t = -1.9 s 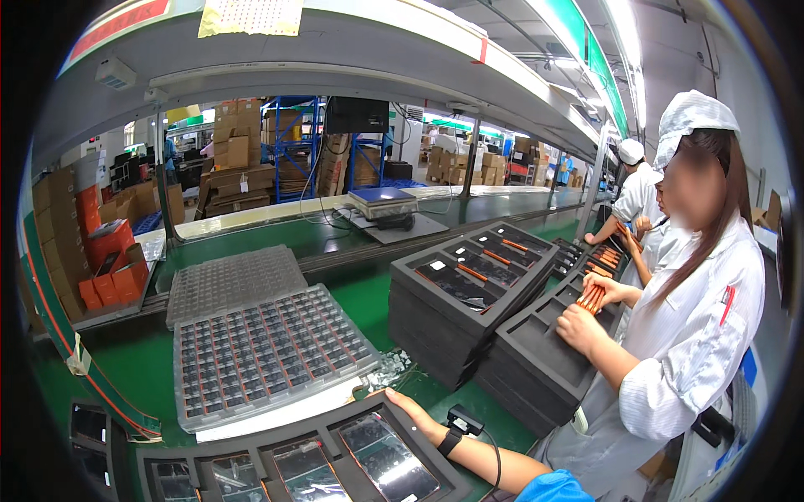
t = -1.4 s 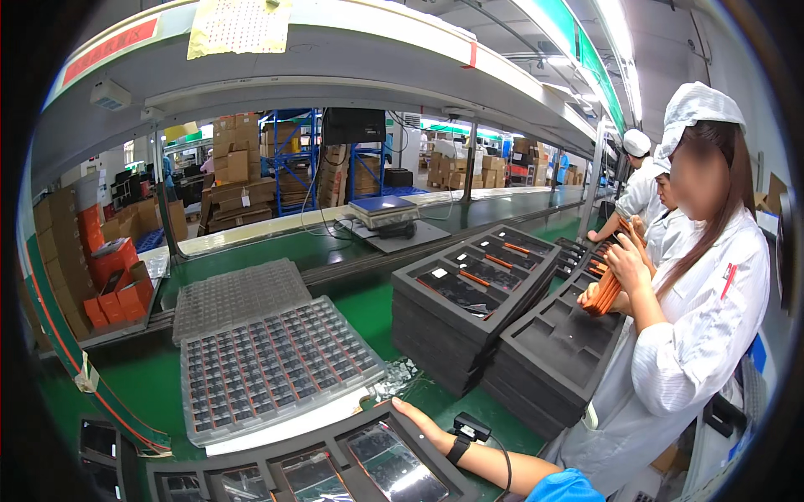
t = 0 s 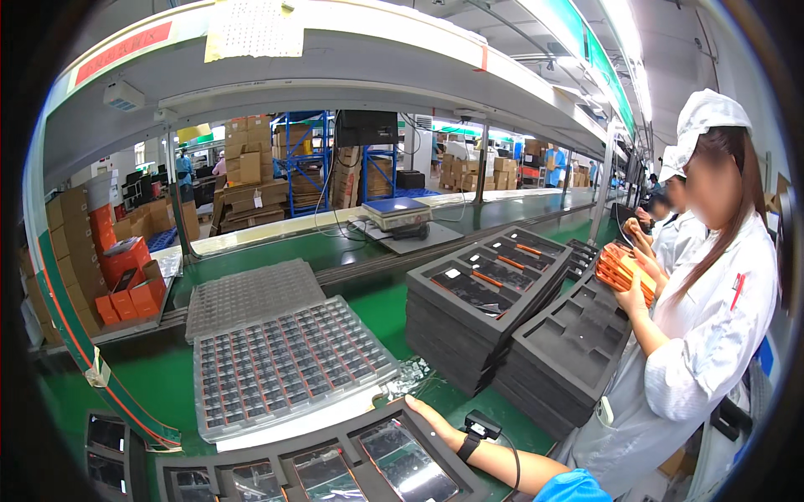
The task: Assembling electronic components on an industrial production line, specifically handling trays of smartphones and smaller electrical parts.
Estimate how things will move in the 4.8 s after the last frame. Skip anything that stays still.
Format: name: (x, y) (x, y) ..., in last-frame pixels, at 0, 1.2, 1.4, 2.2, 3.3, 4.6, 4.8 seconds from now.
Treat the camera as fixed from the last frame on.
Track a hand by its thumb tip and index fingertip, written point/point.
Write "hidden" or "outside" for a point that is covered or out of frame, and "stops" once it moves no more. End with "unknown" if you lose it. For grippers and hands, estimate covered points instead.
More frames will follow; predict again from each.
orange-edged smartphone: (192, 488) (192, 488) (192, 488) (192, 488) outside outside (251, 500)
orange-edged smartphone: (256, 484) (256, 484) (256, 484) (256, 484) (256, 484) outside outside
right hand: (407, 396)/(384, 405) (407, 395)/(384, 406) (408, 395)/(385, 406) (428, 398)/(408, 402) (421, 399)/(400, 406) (417, 407)/(389, 405) (417, 408)/(390, 406)

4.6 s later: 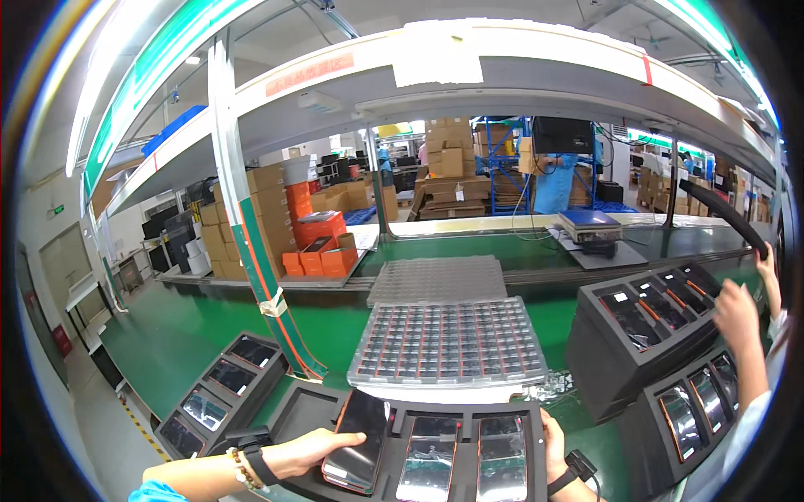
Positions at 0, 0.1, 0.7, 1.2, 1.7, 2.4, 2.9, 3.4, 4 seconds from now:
orange-edged smartphone: (358, 439) (361, 428) (441, 450) (464, 437) (516, 438) (433, 421) (413, 414) (407, 420) (399, 427)
orange-edged smartphone: (352, 452) (363, 445) (437, 461) (464, 450) (514, 451) (434, 436) (404, 427) (400, 429) (395, 430)
orange-edged smartphone: (430, 459) (430, 459) (433, 471) (465, 461) (512, 461) (440, 446) (409, 442) (401, 438) (390, 433)
orange-edged smartphone: (502, 459) (502, 459) (502, 459) (502, 459) (510, 472) (449, 455) (417, 454) (411, 453) (404, 452)
left hand: (364, 438)/(364, 454) (364, 428)/(376, 439) (447, 450)/(443, 465) (469, 433)/(476, 446) (522, 434)/(527, 445) (429, 474)/(405, 458) (383, 460)/(376, 444) (383, 462)/(407, 437) (382, 462)/(393, 429)
right hand: (543, 413)/(521, 403) (543, 415)/(522, 405) (544, 411)/(525, 403) (544, 413)/(527, 407) (544, 409)/(521, 403) (549, 406)/(531, 402) (465, 429)/(458, 407) (415, 451)/(412, 407) (408, 467)/(406, 415)

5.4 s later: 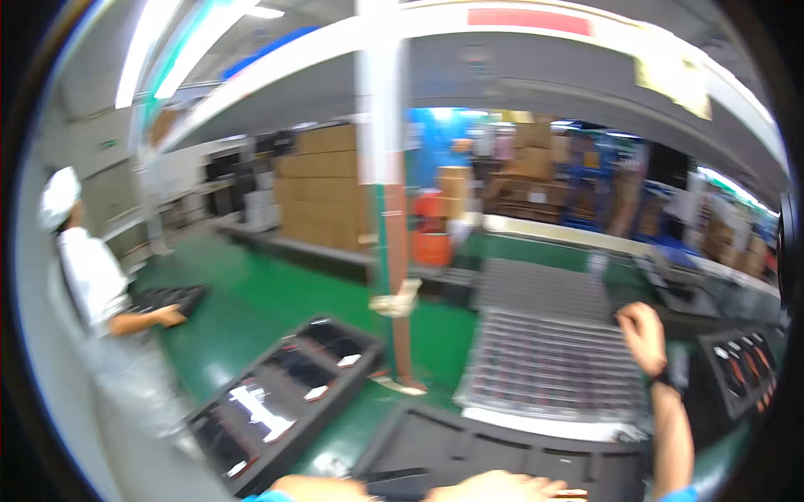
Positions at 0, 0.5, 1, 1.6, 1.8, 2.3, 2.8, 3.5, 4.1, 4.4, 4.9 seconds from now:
right hand: (624, 324)/(623, 321) (637, 356)/(632, 353) (610, 349)/(608, 344) (613, 334)/(613, 332) (610, 339)/(609, 335) (610, 338)/(611, 335) (626, 339)/(625, 338) (623, 312)/(623, 307) (600, 382)/(600, 381) (601, 383)/(600, 382) (618, 375)/(617, 374)

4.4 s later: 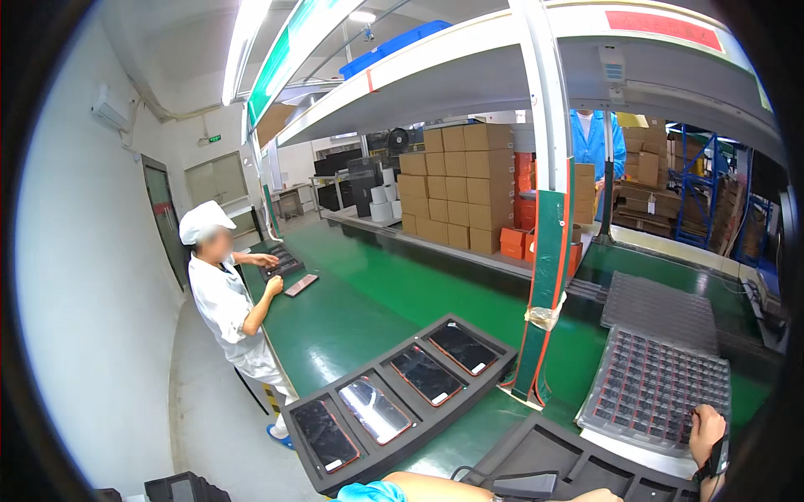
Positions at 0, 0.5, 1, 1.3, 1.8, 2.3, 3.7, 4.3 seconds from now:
left hand: outside outside outside outside outside outside outside/(635, 496) outside
right hand: (698, 418)/(697, 417) (712, 412)/(711, 411) (718, 433)/(718, 427) (697, 438)/(698, 433) (699, 443)/(699, 438) (692, 450)/(689, 445) outside/(637, 497) outside

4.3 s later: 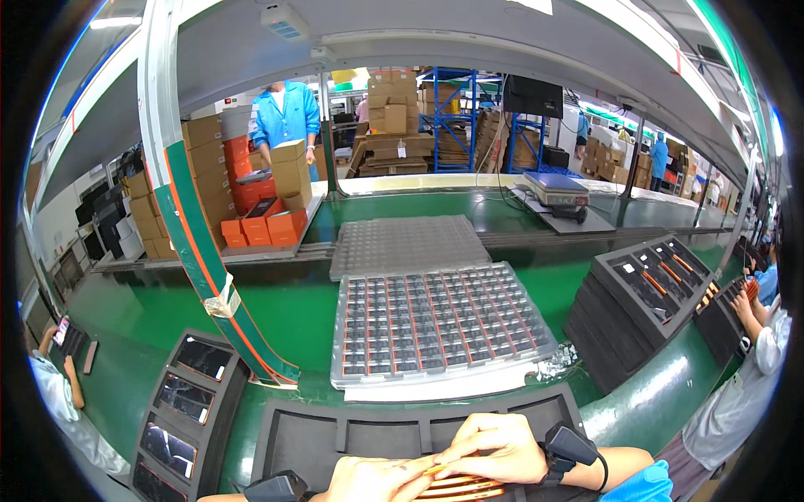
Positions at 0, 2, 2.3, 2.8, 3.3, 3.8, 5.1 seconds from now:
orange-edged smartphone: (457, 473) (460, 471) (456, 470) (451, 469) (446, 468) (454, 457) (456, 452)
orange-edged smartphone: (459, 481) (462, 481) (459, 481) (454, 480) (449, 479) (460, 471) (457, 463)
orange-edged smartphone: (461, 489) (461, 490) (459, 490) (456, 489) (453, 488) (462, 483) (458, 473)
left hand: (428, 478)/(436, 459) (439, 477)/(444, 463) (432, 481)/(443, 463) (437, 472)/(441, 456) (439, 469)/(439, 457) (436, 468)/(438, 458) (429, 459)/(433, 448)
right hand: (450, 468)/(439, 455) (479, 483)/(476, 464) (440, 482)/(439, 468) (447, 469)/(452, 459) (461, 464)/(450, 449) (478, 441)/(474, 423) (479, 465)/(480, 454)

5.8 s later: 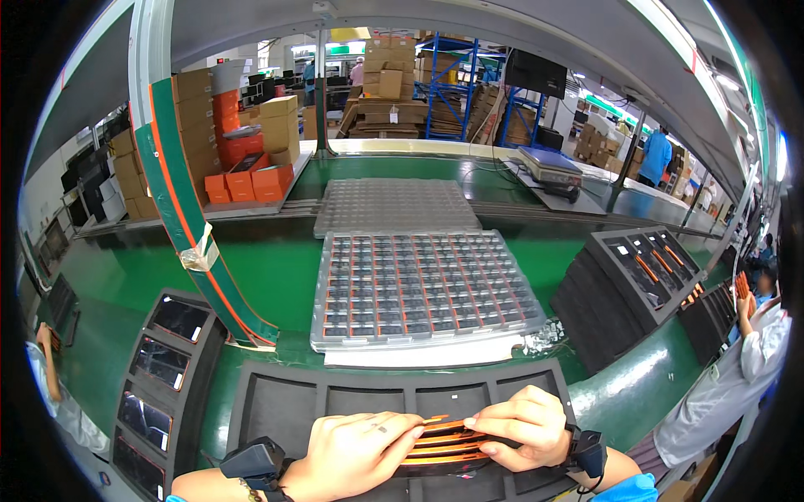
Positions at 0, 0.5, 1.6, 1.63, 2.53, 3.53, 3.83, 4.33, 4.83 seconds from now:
orange-edged smartphone: (442, 427) (444, 426) (440, 435) (440, 434) (452, 426) (437, 440) (454, 427) stops
left hand: (415, 433)/(421, 422) (417, 434)/(418, 424) (419, 453)/(437, 438) (420, 453)/(437, 438) (419, 442)/(430, 429) (429, 460)/(445, 445) (426, 449)/(440, 432) (431, 444)/(443, 423) (418, 443)/(435, 426)
right hand: (477, 446)/(468, 423) (476, 445)/(470, 437) (460, 456)/(462, 447) (464, 455)/(466, 449) (469, 447)/(475, 436) (454, 462)/(452, 449) (476, 449)/(496, 441) (473, 452)/(481, 438) (461, 469)/(477, 462)

